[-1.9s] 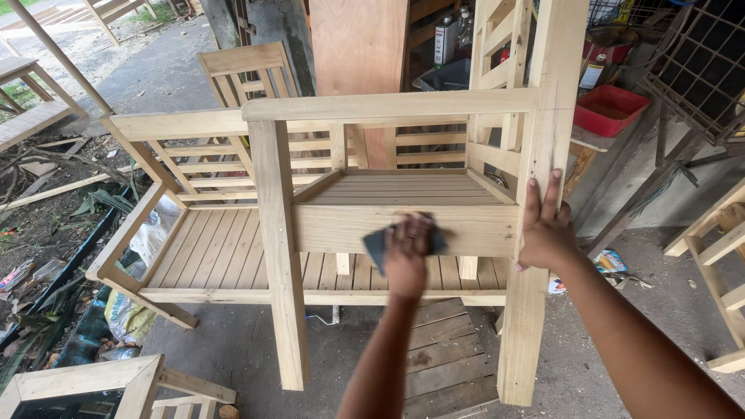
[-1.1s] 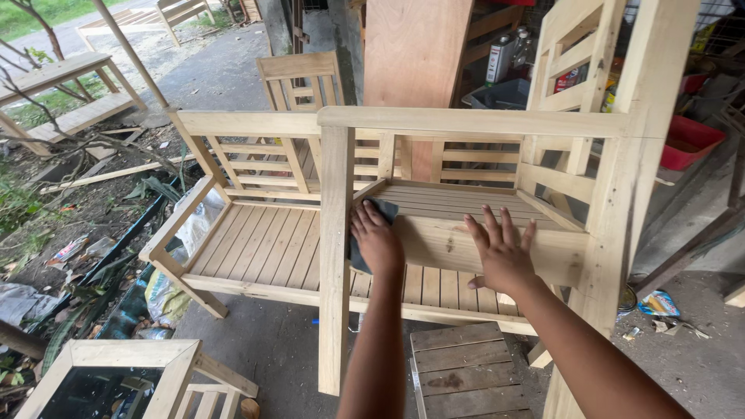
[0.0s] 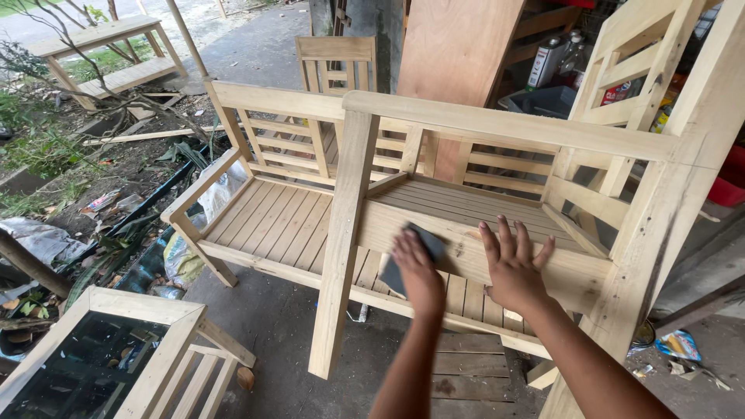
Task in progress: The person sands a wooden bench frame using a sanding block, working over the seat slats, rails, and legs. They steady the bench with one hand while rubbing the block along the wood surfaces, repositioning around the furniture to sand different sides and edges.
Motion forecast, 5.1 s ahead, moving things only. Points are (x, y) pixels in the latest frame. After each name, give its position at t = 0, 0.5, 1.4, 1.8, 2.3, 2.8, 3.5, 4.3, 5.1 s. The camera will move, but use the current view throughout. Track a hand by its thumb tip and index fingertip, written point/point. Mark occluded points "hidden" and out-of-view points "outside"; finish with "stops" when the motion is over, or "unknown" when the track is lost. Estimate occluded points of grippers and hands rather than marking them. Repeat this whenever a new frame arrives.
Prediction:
dark gray sanding block: (411, 258) (411, 261) (440, 271) (428, 267) (456, 283) (432, 272) (381, 254) (389, 258) (382, 262)
left hand: (431, 250)/(409, 230) (420, 262)/(406, 237) (449, 271)/(456, 241) (440, 267)/(455, 244) (460, 275)/(475, 257) (453, 273)/(467, 266) (378, 270)/(372, 231) (386, 278)/(386, 234) (398, 273)/(378, 252)
right hand: (488, 288)/(486, 225) (507, 278)/(484, 226) (509, 282)/(482, 225) (514, 282)/(481, 226) (508, 285)/(481, 227) (515, 284)/(483, 229) (520, 284)/(487, 231) (518, 284)/(486, 231) (534, 262)/(533, 232)

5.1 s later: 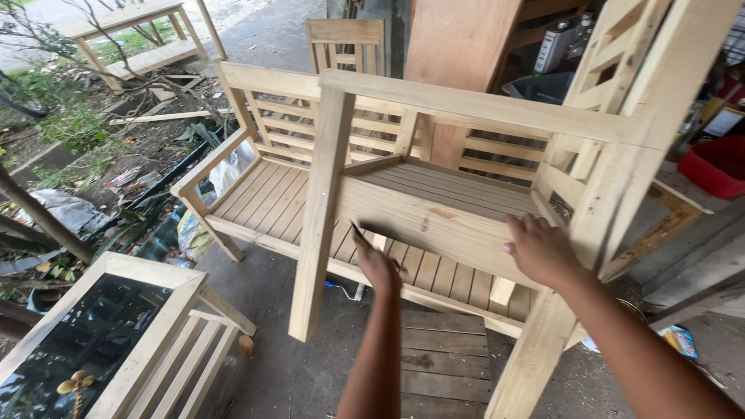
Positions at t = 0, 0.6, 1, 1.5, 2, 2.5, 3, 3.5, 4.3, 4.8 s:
dark gray sanding block: (362, 239) (414, 231) (501, 256) (390, 220) (328, 195) (323, 250) (313, 268) (301, 280) (312, 222) (312, 236)
left hand: (376, 249)/(360, 229) (427, 242)/(398, 218) (523, 255)/(485, 235) (407, 224)/(379, 194) (323, 208)/(317, 176) (335, 255)/(324, 223) (317, 264)/(304, 245) (307, 270)/(296, 260) (313, 228)/(307, 212) (315, 244)/(309, 220)
right hand: (507, 244)/(510, 216) (500, 238)/(499, 216) (496, 229)/(494, 217) (494, 238)/(504, 217) (428, 255)/(438, 208) (391, 246)/(413, 190) (389, 243)/(405, 183) (390, 237)/(401, 182) (377, 241)/(352, 195) (372, 222)/(359, 185)

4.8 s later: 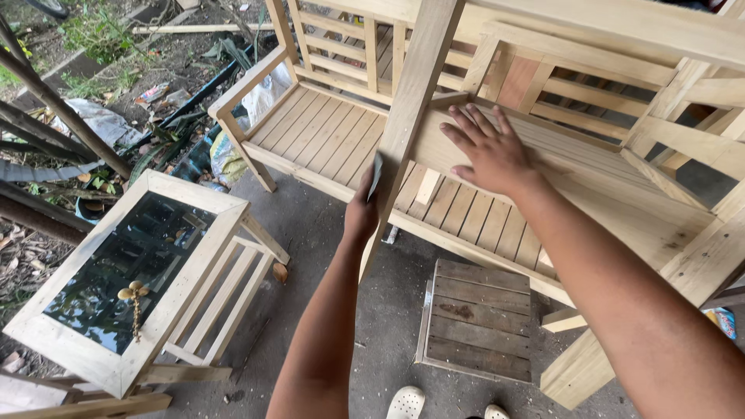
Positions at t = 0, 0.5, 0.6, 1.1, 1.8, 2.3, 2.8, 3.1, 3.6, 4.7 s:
dark gray sanding block: (375, 176) (387, 173) (387, 189) (383, 170) (354, 232) (355, 243) (347, 253) (377, 206) (365, 224) (347, 246)
left hand: (378, 186)/(373, 158) (387, 194)/(378, 164) (385, 208)/(380, 173) (385, 190)/(377, 162) (366, 229)/(349, 212) (352, 241)/(342, 221) (355, 255)/(343, 225) (383, 229)/(369, 195) (366, 237)/(353, 206) (358, 247)/(343, 225)
right hand: (450, 168)/(440, 122) (444, 186)/(445, 127) (445, 195)/(445, 130) (448, 185)/(441, 129) (450, 185)/(441, 128) (448, 186)/(441, 131) (451, 186)/(442, 130) (452, 186)/(444, 130) (451, 186)/(443, 131) (458, 181)/(446, 126)

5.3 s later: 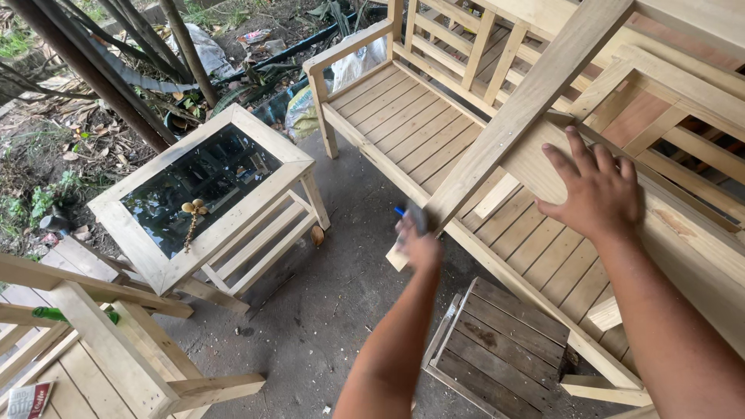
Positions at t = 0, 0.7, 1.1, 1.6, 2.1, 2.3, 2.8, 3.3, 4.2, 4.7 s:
dark gray sanding block: (414, 221) (471, 192) (452, 227) (445, 229) (431, 244) (463, 212) (428, 253) (428, 255) (419, 265) (378, 277)
left hand: (416, 226)/(400, 217) (476, 212)/(467, 172) (446, 237)/(453, 201) (436, 229)/(455, 207) (419, 248)/(441, 227) (446, 217)/(472, 200) (415, 253)/(441, 237) (413, 258)/(440, 241) (406, 266)/(431, 247) (388, 263)/(389, 244)
right hand: (542, 206)/(551, 144) (552, 186)/(556, 149) (551, 189)/(550, 153) (549, 189)/(548, 153) (549, 191)/(548, 157) (552, 192)/(549, 158) (553, 193)/(551, 160) (553, 195)/(553, 160) (557, 192)/(555, 160) (555, 190)/(550, 154)

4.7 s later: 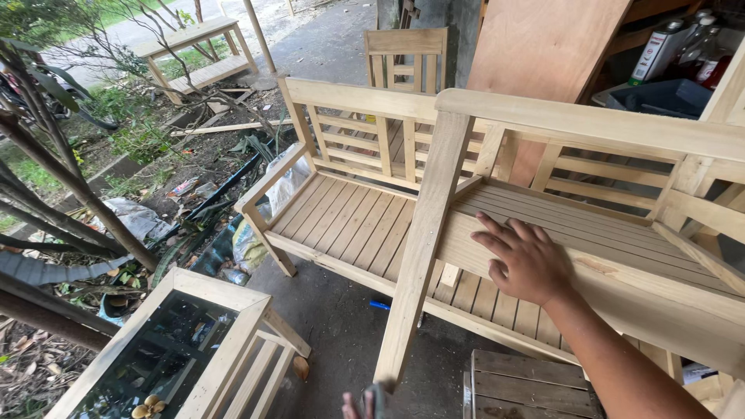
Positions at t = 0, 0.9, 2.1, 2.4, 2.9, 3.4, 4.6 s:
dark gray sanding block: (374, 403) (408, 232) (441, 291) (423, 338) (422, 350) (427, 339) (448, 304)
left hand: (378, 382)/(372, 359) (411, 239)/(411, 225) (411, 261)/(412, 247) (411, 275)/(414, 261) (417, 272)/(421, 257) stops
right hand: (492, 259)/(474, 229) (487, 257)/(471, 231) (458, 272)/(441, 298) (428, 322)/(430, 315) (430, 312)/(432, 306) (440, 300)/(435, 298) (464, 279)/(448, 283)

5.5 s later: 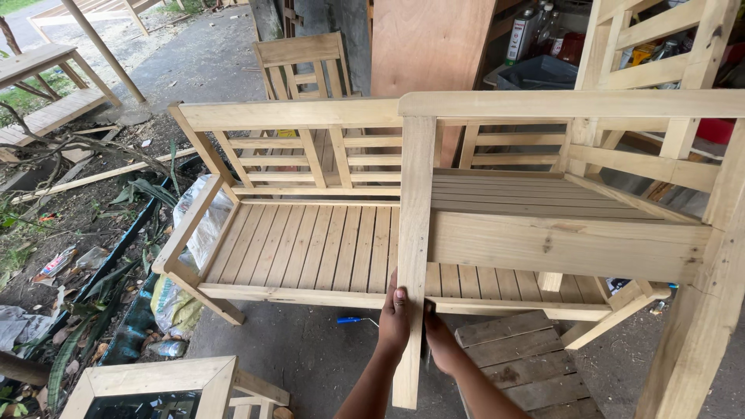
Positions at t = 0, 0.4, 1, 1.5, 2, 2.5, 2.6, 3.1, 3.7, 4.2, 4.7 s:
dark gray sanding block: (427, 329) (426, 343) (428, 352) (425, 368) (425, 336) (431, 308) (431, 302) (421, 347) (418, 202) (401, 281) (407, 288)
left hand: (401, 287)/(396, 271) (402, 285)/(398, 267) (402, 282)/(397, 268) (398, 281)/(394, 267) (397, 281)/(393, 268) (397, 281)/(397, 265) (398, 280)/(397, 267) (377, 322)/(391, 315) (417, 227)/(410, 191) (420, 280)/(403, 261) (427, 288)/(404, 268)
right hand: (424, 297)/(413, 292) (426, 310)/(423, 306) (426, 314)/(422, 309) (426, 332)/(423, 325) (427, 322)/(420, 318) (432, 305)/(422, 299) (433, 305)/(415, 307) (430, 317)/(430, 343) (456, 263)/(446, 203) (455, 254)/(431, 214) (469, 243)/(430, 230)

